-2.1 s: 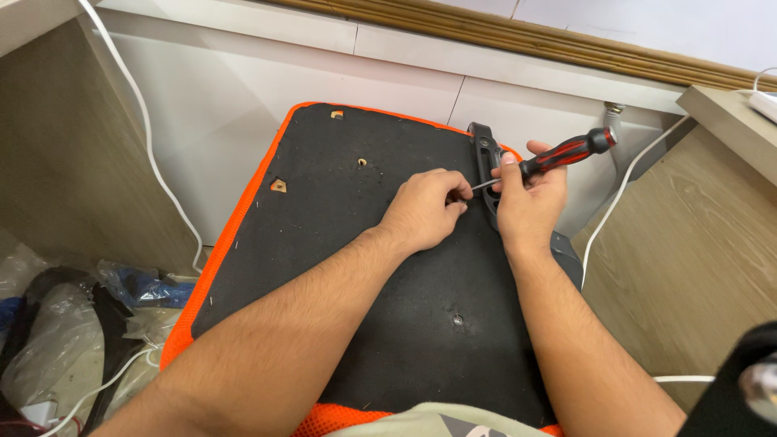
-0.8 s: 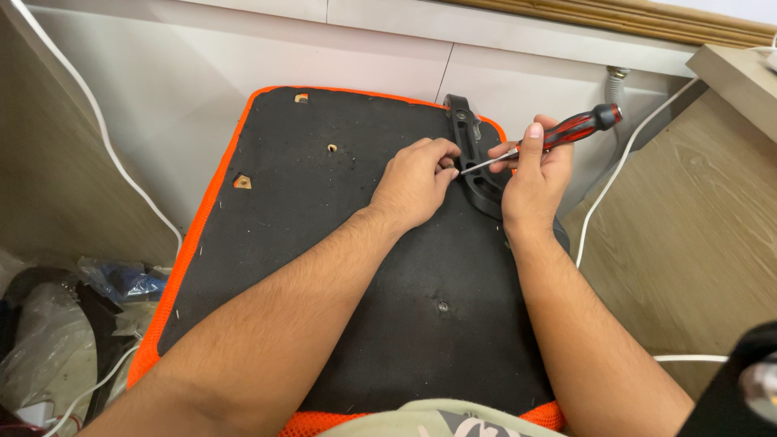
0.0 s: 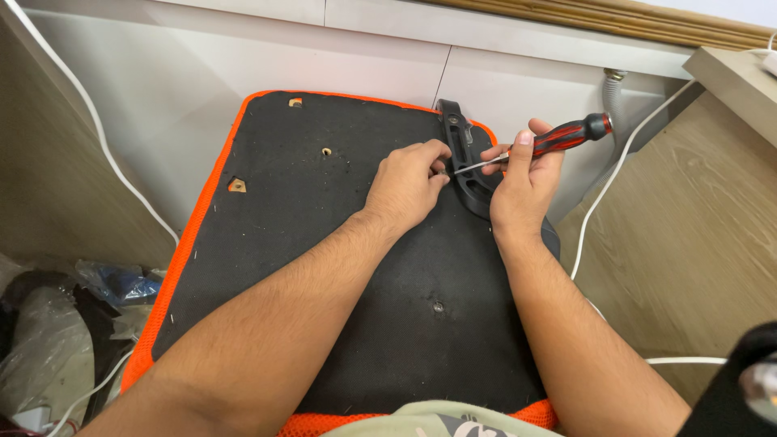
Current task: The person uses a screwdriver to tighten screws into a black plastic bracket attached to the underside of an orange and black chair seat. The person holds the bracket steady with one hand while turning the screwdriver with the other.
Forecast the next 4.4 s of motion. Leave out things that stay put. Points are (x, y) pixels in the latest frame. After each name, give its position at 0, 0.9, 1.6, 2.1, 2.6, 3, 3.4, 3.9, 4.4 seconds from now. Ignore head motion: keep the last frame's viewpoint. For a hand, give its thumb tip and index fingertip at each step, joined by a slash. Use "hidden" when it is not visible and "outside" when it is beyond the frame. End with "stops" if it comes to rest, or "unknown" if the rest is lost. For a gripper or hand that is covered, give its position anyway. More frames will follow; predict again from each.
red and black screwdriver: (546, 142) (538, 155) (519, 132) (512, 127) (505, 135) (508, 137) (505, 139) (494, 125) (487, 114)
left hand: (444, 178)/(445, 158) (420, 167)/(426, 145) (423, 184)/(430, 144) (438, 198)/(429, 134) (437, 211)/(428, 140) (436, 213)/(428, 144) (438, 218)/(429, 144) stops
right hand: (527, 135)/(529, 123) (523, 144)/(522, 139) (505, 123)/(492, 123) (500, 117)/(488, 123) (493, 128)/(483, 130) (497, 131)/(485, 129) (490, 135)/(481, 131) (460, 138)/(467, 130) (447, 138)/(468, 135)

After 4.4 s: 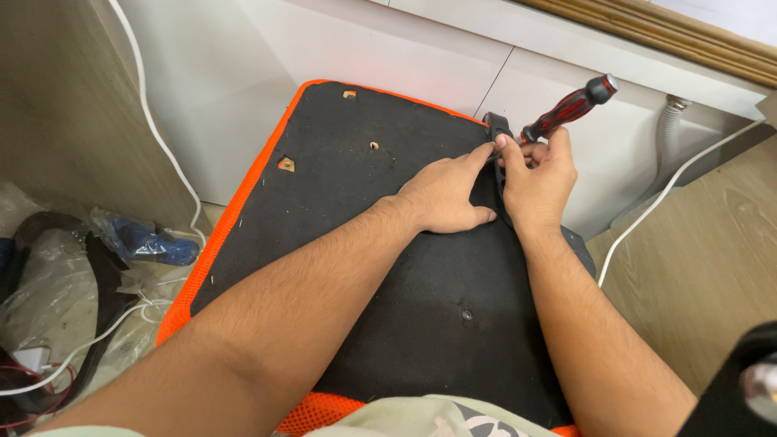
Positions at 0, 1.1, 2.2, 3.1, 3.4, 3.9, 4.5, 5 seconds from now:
right hand: (505, 140)/(527, 139) (503, 141)/(523, 133) (504, 140)/(505, 149) (501, 143)/(504, 148) (505, 143)/(506, 148) (498, 146)/(501, 149) (498, 142)/(500, 147) (500, 144)/(501, 143)

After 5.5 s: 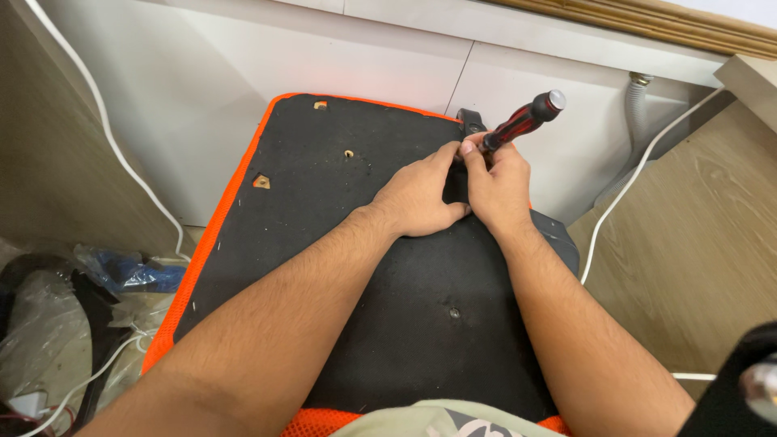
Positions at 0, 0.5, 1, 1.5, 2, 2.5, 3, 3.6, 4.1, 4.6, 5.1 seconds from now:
left hand: (465, 211)/(457, 148) (463, 210)/(463, 154) (461, 209)/(460, 152) (462, 206)/(459, 148) (460, 205)/(453, 139) (455, 206)/(452, 147) (458, 207)/(454, 150) (459, 211)/(453, 152) (458, 211)/(452, 158) (457, 214)/(452, 159) (456, 219)/(452, 166)
right hand: (468, 143)/(469, 144) (468, 146)/(470, 150) (465, 149)/(468, 150) (463, 151)/(468, 153) (461, 147)/(461, 146) (461, 153)/(463, 152) (457, 150)/(461, 156) (461, 152)/(461, 159) (460, 152)/(460, 160) (461, 154)/(458, 164) (463, 153)/(461, 168)

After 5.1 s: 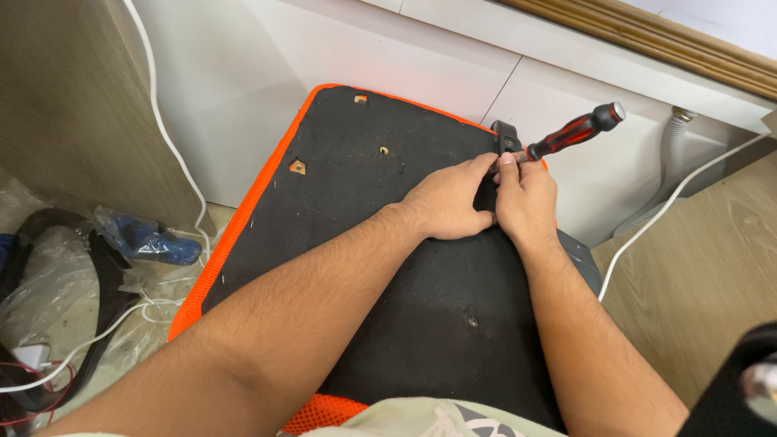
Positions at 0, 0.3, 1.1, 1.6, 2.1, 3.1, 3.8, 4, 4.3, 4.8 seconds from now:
red and black screwdriver: (554, 142) (544, 129) (545, 130) (552, 129) (551, 128) (547, 124) (541, 127) (547, 127) (545, 137) (582, 160)
left hand: (491, 219)/(493, 166) (493, 219)/(488, 160) (492, 219)/(492, 156) (494, 213)/(497, 152) (499, 213)/(501, 149) (497, 211)/(496, 149) (493, 213)/(494, 152) (494, 214)/(494, 148) (491, 218)/(491, 151) (493, 210)/(489, 139)
right hand: (506, 154)/(500, 169) (499, 153)/(500, 171) (500, 155)/(501, 167) (502, 148)/(502, 165) (505, 148)/(505, 165) (504, 143)/(503, 157) (503, 145)/(503, 150) (505, 145)/(504, 149) (503, 146)/(506, 158) (538, 141)/(536, 156)

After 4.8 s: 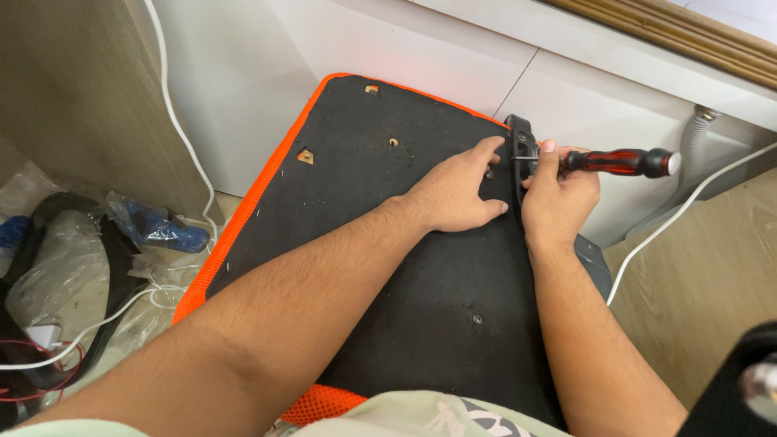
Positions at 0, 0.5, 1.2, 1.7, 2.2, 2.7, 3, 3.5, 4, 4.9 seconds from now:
red and black screwdriver: (595, 161) (592, 168) (579, 185) (567, 185) (562, 183) (563, 185) (564, 185) (577, 183) (600, 173) (574, 172)
left hand: (501, 210)/(499, 137) (487, 186)/(484, 175) (485, 191)/(486, 182) (494, 178)/(486, 174) (488, 186)/(484, 174) (486, 193)/(487, 157) (491, 186)/(492, 157) (479, 181)/(483, 168) (496, 168)/(491, 167) (491, 165)/(492, 159)
right hand: (550, 140)/(547, 155) (560, 142)/(562, 155) (558, 146)/(556, 156) (547, 148)/(545, 156) (543, 147)/(540, 157) (543, 148)/(541, 156) (545, 147)/(542, 155) (560, 149)/(556, 156) (582, 144)/(546, 161) (545, 143)/(543, 166)

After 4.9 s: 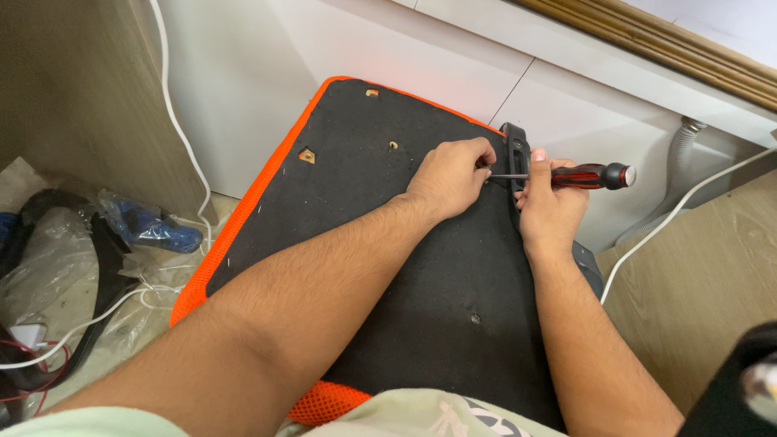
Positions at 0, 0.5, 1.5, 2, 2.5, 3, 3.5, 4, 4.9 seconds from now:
red and black screwdriver: (567, 177) (566, 171) (586, 177) (602, 181) (597, 180) (587, 177) (588, 168) (572, 123) (566, 126)
left hand: (487, 169)/(488, 164) (488, 185)/(488, 168) (489, 182)/(491, 163) (485, 175)/(494, 146) (489, 176)/(500, 156) (482, 183)/(495, 154) (479, 191)/(499, 151) (488, 195)/(498, 161) (498, 199)/(498, 163)
right hand: (540, 149)/(537, 171) (531, 152)/(536, 161) (568, 154)/(554, 167) (587, 156)/(572, 171) (583, 155)/(566, 174) (569, 155)/(559, 169) (562, 151)/(557, 166) (543, 131)/(545, 117) (526, 142)/(537, 136)

